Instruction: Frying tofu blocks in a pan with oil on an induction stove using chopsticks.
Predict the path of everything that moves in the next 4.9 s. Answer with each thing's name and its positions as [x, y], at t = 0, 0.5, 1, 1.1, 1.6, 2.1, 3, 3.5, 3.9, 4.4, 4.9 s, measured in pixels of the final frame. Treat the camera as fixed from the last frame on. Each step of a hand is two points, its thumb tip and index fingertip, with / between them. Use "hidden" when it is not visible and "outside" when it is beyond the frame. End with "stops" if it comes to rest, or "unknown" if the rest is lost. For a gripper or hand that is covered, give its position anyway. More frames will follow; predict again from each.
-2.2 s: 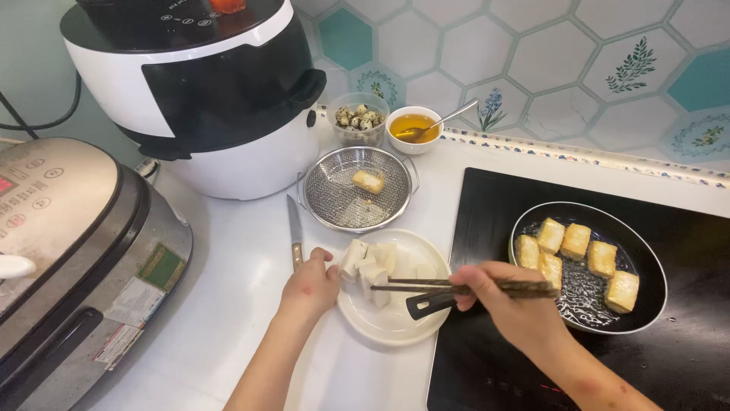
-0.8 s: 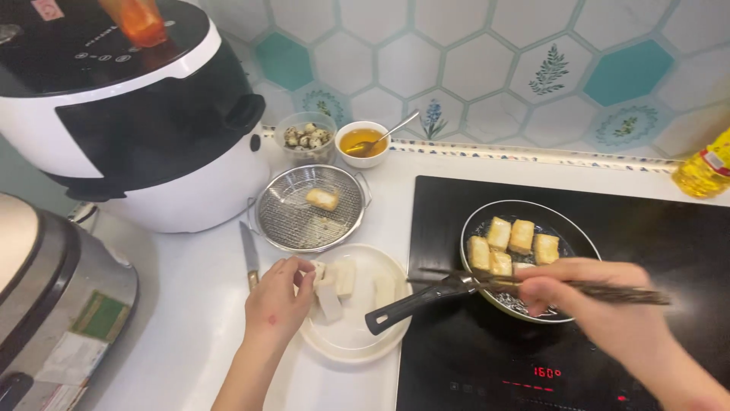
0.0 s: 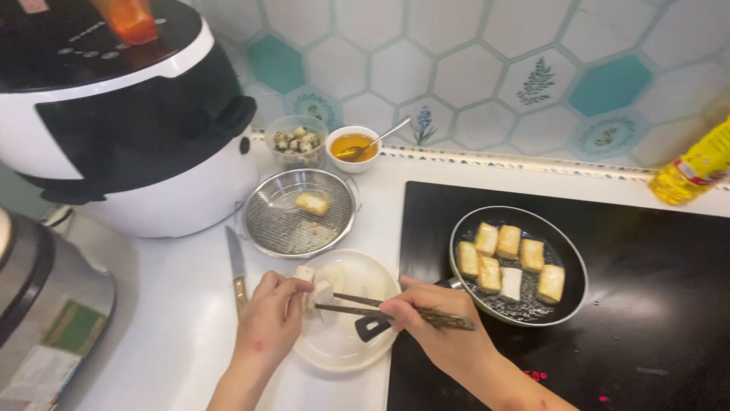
dark wooden chopsticks: [396, 312] [657, 287] [602, 299] [599, 297] [631, 282] [656, 287] [609, 285] [611, 255] [653, 271] [646, 289] [668, 276]
golden fried tofu block: [509, 241] [509, 241] [509, 241] [509, 241] [509, 241] [509, 241] [509, 241] [519, 241] [523, 248] stops
white tofu block: [317, 292] [522, 278] [523, 311] [525, 310] [528, 313] [522, 308] stops
left hand: [299, 295]/[308, 290] [370, 282]/[370, 266] [362, 282]/[363, 268] [357, 284]/[359, 269] [358, 284]/[359, 270] [357, 286]/[359, 271] [427, 325]/[421, 293] [425, 324]/[421, 293] [422, 324]/[421, 294] [424, 323]/[423, 294] [430, 326]/[417, 294]
right hand: [388, 309]/[387, 314] [667, 269]/[647, 277] [581, 305]/[574, 298] [585, 303]/[577, 298] [608, 275]/[599, 276] [639, 277]/[631, 282] [593, 298]/[585, 278] [612, 258]/[599, 246] [651, 270]/[634, 257] [632, 290]/[623, 282] [660, 267]/[648, 267]

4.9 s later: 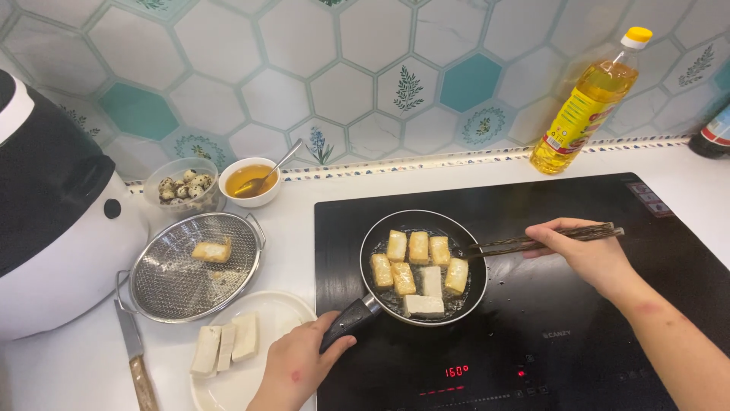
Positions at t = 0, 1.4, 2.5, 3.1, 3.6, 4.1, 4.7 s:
dark wooden chopsticks: [542, 241] [540, 245] [441, 306] [441, 311] [451, 285] [524, 249] [523, 266]
golden fried tofu block: [439, 250] [439, 250] [439, 250] [439, 250] [457, 220] [448, 250] [448, 250]
right hand: [533, 234]/[527, 236] [539, 227]/[539, 241] [419, 303]/[437, 307] [421, 310]/[435, 312] [433, 295]/[450, 297] [510, 248]/[505, 245] [522, 252]/[511, 256]

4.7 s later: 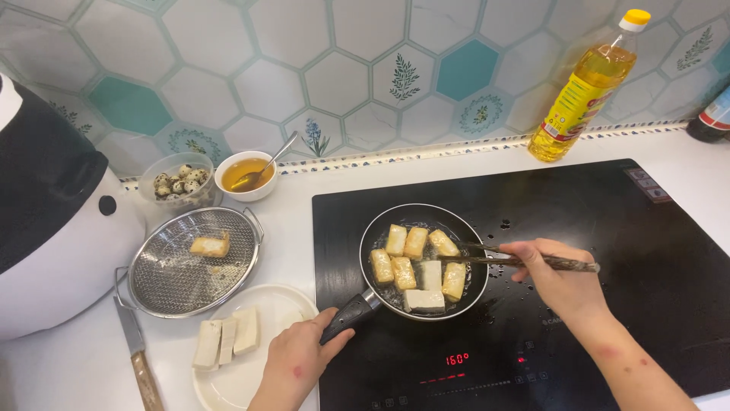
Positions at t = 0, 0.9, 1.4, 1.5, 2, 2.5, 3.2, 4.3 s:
dark wooden chopsticks: [519, 258] [541, 240] [547, 242] [551, 239] [311, 215] [515, 225] [508, 260] [511, 262]
golden fried tofu block: [443, 243] [442, 233] [445, 240] [449, 235] [226, 247] [212, 279] stops
left hand: [349, 335]/[335, 310] [350, 338]/[336, 313] [352, 340]/[340, 315] [351, 341]/[332, 310] [347, 341]/[333, 327] [346, 345]/[336, 324] [343, 342]/[328, 320] [345, 341]/[336, 327]
right hand: [518, 245]/[507, 248] [590, 214]/[549, 236] [589, 216]/[552, 238] [593, 217]/[555, 237] [337, 169]/[319, 204] [512, 209]/[506, 219] [503, 252]/[499, 256] [505, 255]/[499, 255]

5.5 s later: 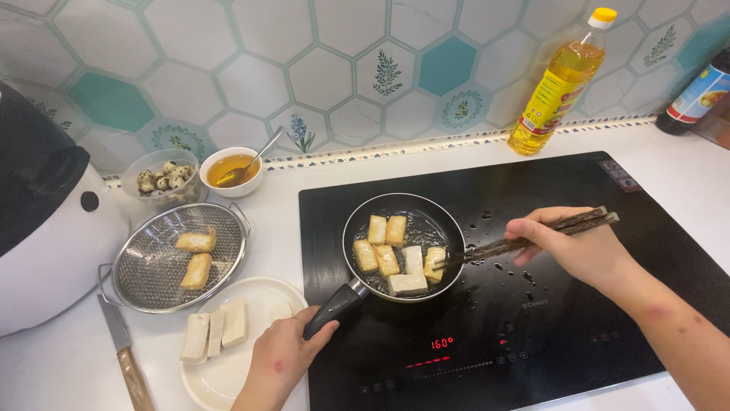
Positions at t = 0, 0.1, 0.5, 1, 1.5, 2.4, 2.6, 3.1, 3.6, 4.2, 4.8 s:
dark wooden chopsticks: [525, 240] [519, 253] [492, 240] [499, 235] [485, 256] [521, 241] [538, 230] [325, 259] [289, 265] [352, 261] [520, 242]
golden fried tofu block: [435, 263] [434, 263] [421, 231] stops
white tofu block: [195, 337] [195, 337] [195, 337] [195, 337] [195, 337] [195, 337] [195, 337] [195, 337] [199, 328] [260, 269] [439, 248]
left hand: [333, 325]/[321, 314] [333, 328]/[321, 317] [332, 327]/[321, 317] [334, 330]/[321, 320] [333, 331]/[323, 321] [339, 334]/[327, 321] [311, 310]/[298, 301] [172, 352]/[169, 354] [204, 343]/[189, 336] [257, 283]/[260, 259] [338, 314]/[320, 300]
right hand: [514, 224]/[510, 235] [502, 229]/[505, 248] [489, 237]/[485, 239] [493, 230]/[485, 230] [480, 250]/[475, 252] [516, 219]/[509, 233] [545, 200]/[534, 223] [329, 241]/[322, 251] [293, 244]/[290, 257] [344, 267]/[344, 268] [532, 215]/[518, 234]

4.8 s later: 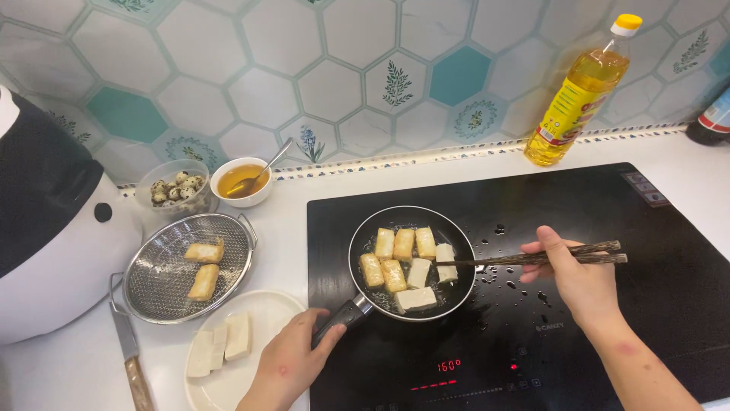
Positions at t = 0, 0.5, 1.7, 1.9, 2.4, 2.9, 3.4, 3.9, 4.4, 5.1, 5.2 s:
dark wooden chopsticks: [532, 258] [540, 255] [462, 274] [470, 254] [459, 256] [445, 277] [491, 250] [508, 226] [229, 244] [492, 268] [489, 281]
golden fried tofu block: [404, 243] [404, 243] [404, 243] [398, 232] [399, 235] [398, 232] [409, 235] [407, 220] [159, 260] [163, 282] [163, 282]
left hand: [341, 329]/[324, 312] [342, 328]/[329, 334] [352, 335]/[335, 340] [351, 337]/[333, 339] [351, 337]/[332, 340] [352, 335]/[335, 340] [353, 337]/[336, 344] [357, 341]/[336, 337] [359, 347]/[346, 337] [347, 355]/[332, 358] [347, 354]/[332, 357]
right hand: [544, 231]/[529, 250] [543, 227]/[528, 249] [452, 287]/[447, 269] [463, 259]/[458, 248] [452, 256]/[444, 250] [427, 281]/[429, 262] [516, 230]/[490, 242] [548, 201]/[512, 220] [235, 222]/[228, 238] [494, 257]/[483, 256] [492, 270]/[480, 267]

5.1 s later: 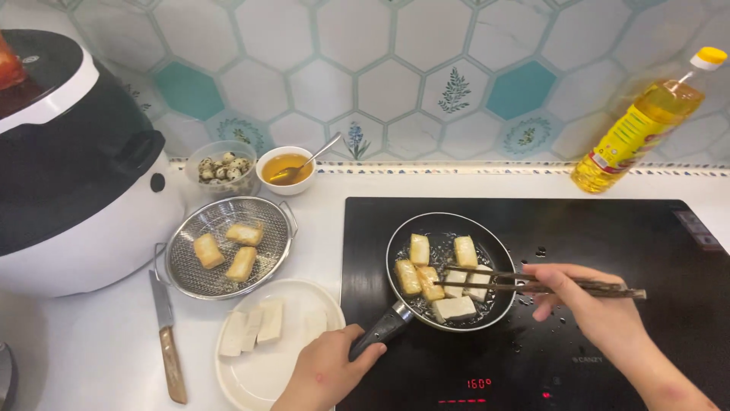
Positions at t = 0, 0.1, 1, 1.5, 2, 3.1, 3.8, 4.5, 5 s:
dark wooden chopsticks: [538, 283] [532, 296] [496, 295] [519, 266] [505, 247] [512, 284] [524, 297] [549, 277] [528, 287]
golden fried tofu block: [430, 283] [430, 283] [437, 279] [443, 269] [445, 242] [455, 246] stops
golden fried tofu block: [407, 276] [407, 276] [407, 276] [407, 276] [407, 276] [419, 260] [417, 253] stops
white tofu block: [454, 282] [454, 282] [454, 282] [454, 282] [454, 282] [454, 282] [454, 282] [459, 284] [435, 284]
white tofu block: [454, 308] [454, 308] [454, 308] [454, 308] [454, 308] [454, 308] [455, 304] [422, 287] [422, 287]
right hand: [543, 272]/[528, 269] [539, 286]/[523, 281] [484, 292]/[482, 284] [527, 241]/[512, 259] [506, 228]/[499, 238] [506, 280]/[499, 283] [508, 302]/[500, 288] [545, 259]/[538, 265] [528, 274]/[514, 275]

